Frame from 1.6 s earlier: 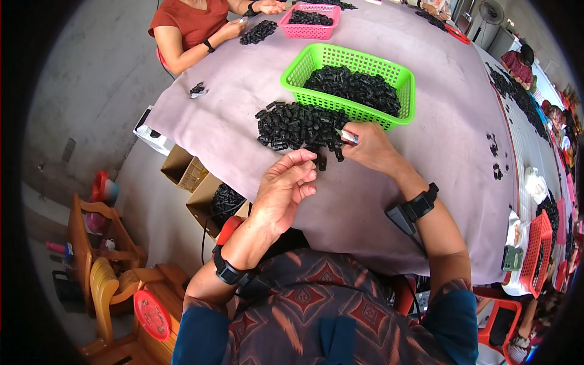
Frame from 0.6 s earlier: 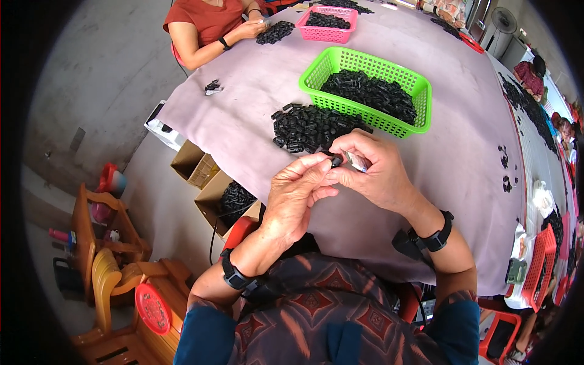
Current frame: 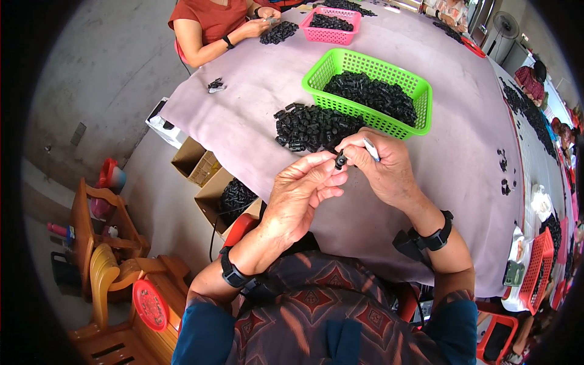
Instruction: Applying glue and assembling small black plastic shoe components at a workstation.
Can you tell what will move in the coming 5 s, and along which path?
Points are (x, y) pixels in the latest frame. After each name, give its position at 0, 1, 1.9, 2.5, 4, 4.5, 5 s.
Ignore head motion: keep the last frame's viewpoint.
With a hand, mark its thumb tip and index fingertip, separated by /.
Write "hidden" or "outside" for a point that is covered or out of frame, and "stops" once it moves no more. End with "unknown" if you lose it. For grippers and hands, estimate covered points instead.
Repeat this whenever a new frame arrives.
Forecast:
small white glue tube: (371, 150) (373, 156) (373, 152) (366, 153) (361, 151) (358, 154) (366, 149)
left hand: (327, 164)/(333, 156) (325, 163)/(333, 157) (323, 163)/(327, 154) (337, 174)/(335, 156) (321, 160)/(322, 154) (326, 164)/(328, 157) (331, 165)/(334, 159)
right hand: (345, 150)/(343, 150) (348, 149)/(342, 147) (346, 151)/(340, 148) (342, 153)/(343, 155) (358, 164)/(364, 150) (361, 163)/(362, 156) (354, 162)/(354, 155)

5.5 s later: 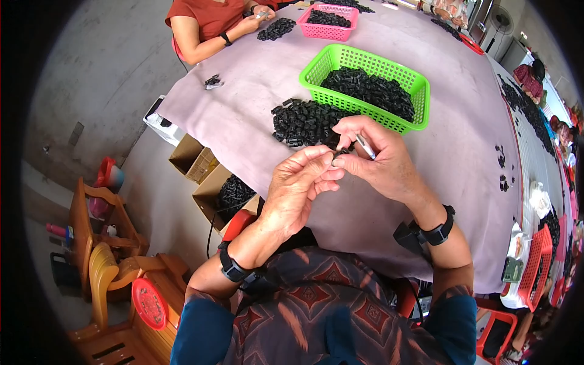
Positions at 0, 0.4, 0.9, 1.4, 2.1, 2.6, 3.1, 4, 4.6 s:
small white glue tube: (365, 146) (360, 153) (361, 148) (356, 158) (367, 149) (366, 150) (365, 153) (361, 153) (367, 146)
small black plastic component: (342, 152) (335, 154) (327, 158) (327, 157) (337, 161) (335, 156) (334, 155) (332, 148) (336, 158)
left hand: (325, 156)/(332, 152) (318, 155)/(323, 150) (315, 151)/(321, 147) (313, 143)/(331, 151) (326, 154)/(338, 157) (324, 155)/(336, 157) (322, 151)/(336, 154) (324, 159)/(335, 152) (326, 159)/(339, 159)
right hand: (336, 164)/(338, 138) (330, 163)/(338, 147) (335, 152)/(342, 154) (327, 167)/(340, 167) (339, 150)/(342, 149) (336, 155)/(337, 153) (334, 161)/(335, 154) (335, 154)/(342, 153) (344, 143)/(340, 151)

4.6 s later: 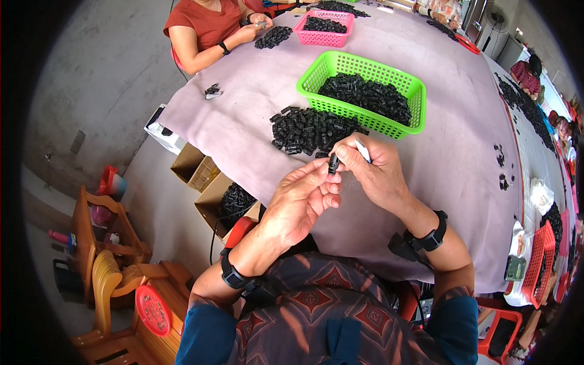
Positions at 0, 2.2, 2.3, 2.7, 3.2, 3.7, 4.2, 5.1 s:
small white glue tube: (363, 151) (349, 149) (344, 148) (337, 148) (337, 148) (337, 149) (337, 149) (367, 138)
right hand: (340, 150)/(336, 157) (351, 153)/(353, 152) (346, 153)/(349, 150) (345, 154)/(344, 152) (345, 155)/(345, 152) (344, 160)/(342, 155) (342, 157)/(344, 151) (344, 149)/(342, 146)

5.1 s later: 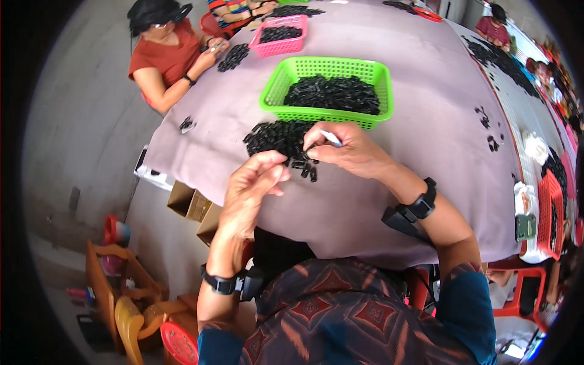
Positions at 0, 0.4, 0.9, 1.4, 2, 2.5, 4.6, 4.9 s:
small white glue tube: (331, 138) (323, 147) (323, 151) (326, 149) (321, 160) (327, 151) (325, 152) (323, 155)
small black plastic component: (308, 151) (301, 164) (302, 161) (303, 169) (297, 162) (303, 171) (300, 167) (298, 162)
left hand: (277, 167)/(283, 159) (288, 165)/(294, 162) (290, 173)/(293, 166) (293, 172)/(298, 165) (287, 171)/(294, 163) (293, 173)/(299, 166) stops
right hand: (311, 155)/(308, 152) (304, 167)/(303, 161) (299, 173)/(302, 163) (302, 156)/(311, 161) (299, 169)/(297, 160) (302, 158)/(304, 161) (301, 155)/(310, 164) (300, 168)/(301, 161)

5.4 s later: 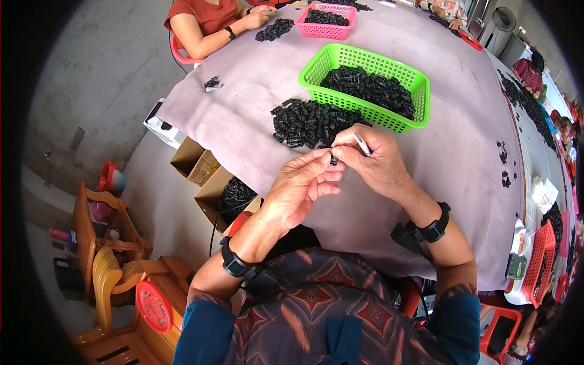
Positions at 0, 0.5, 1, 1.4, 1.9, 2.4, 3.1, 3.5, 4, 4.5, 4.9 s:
small white glue tube: (362, 145) (417, 99) (352, 147) (343, 157) (360, 153) (364, 150) (362, 152) (367, 147) (367, 148) (363, 147) (360, 151)
small black plastic component: (334, 159) (399, 91) hidden hidden hidden hidden hidden hidden hidden hidden hidden
small black plastic component: hidden (337, 164) (337, 164) (338, 163) (334, 152) (334, 160) (333, 149) (335, 158) (334, 160) (335, 161) (337, 151)
left hand: (325, 155)/(334, 156) (305, 143)/(314, 144) (308, 146)/(312, 145) (310, 147)/(314, 146) (322, 154)/(330, 149) (323, 155)/(331, 149) (322, 153)/(332, 147) (326, 156)/(335, 154) (326, 155)/(337, 156) (325, 157)/(334, 154) (324, 156)/(334, 152)
right hand: (338, 148)/(341, 150) (398, 94)/(402, 94) (343, 156)/(351, 150) (339, 169)/(345, 156) (333, 165)/(340, 146) (334, 156)/(339, 152) (333, 161)/(333, 146) (339, 148)/(341, 152) (341, 145)/(342, 153) (337, 147)/(343, 153) (331, 158)/(347, 156)

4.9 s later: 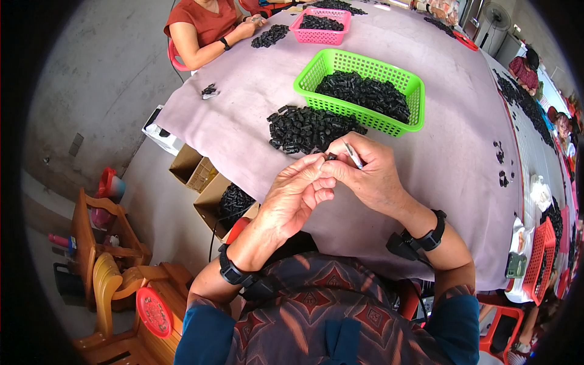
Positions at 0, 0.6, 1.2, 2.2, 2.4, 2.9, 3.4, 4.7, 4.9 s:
small white glue tube: (354, 156) (355, 151) (352, 154) (351, 145) (332, 158) (336, 157) (342, 163) stops
left hand: (319, 162)/(328, 158) (320, 160)/(331, 162) (316, 161)/(331, 161) (268, 133)/(283, 153) (266, 133)/(279, 161) (281, 142)/(288, 168) (286, 145)/(290, 176) (305, 151)/(316, 153) (306, 151)/(318, 156)
right hand: (326, 164)/(341, 162) (333, 149)/(349, 163) (328, 158)/(347, 162) (339, 146)/(349, 143) (325, 167)/(337, 159) (329, 164)/(337, 155) (324, 169)/(332, 154) (321, 164)/(333, 161) (320, 168)/(331, 164)

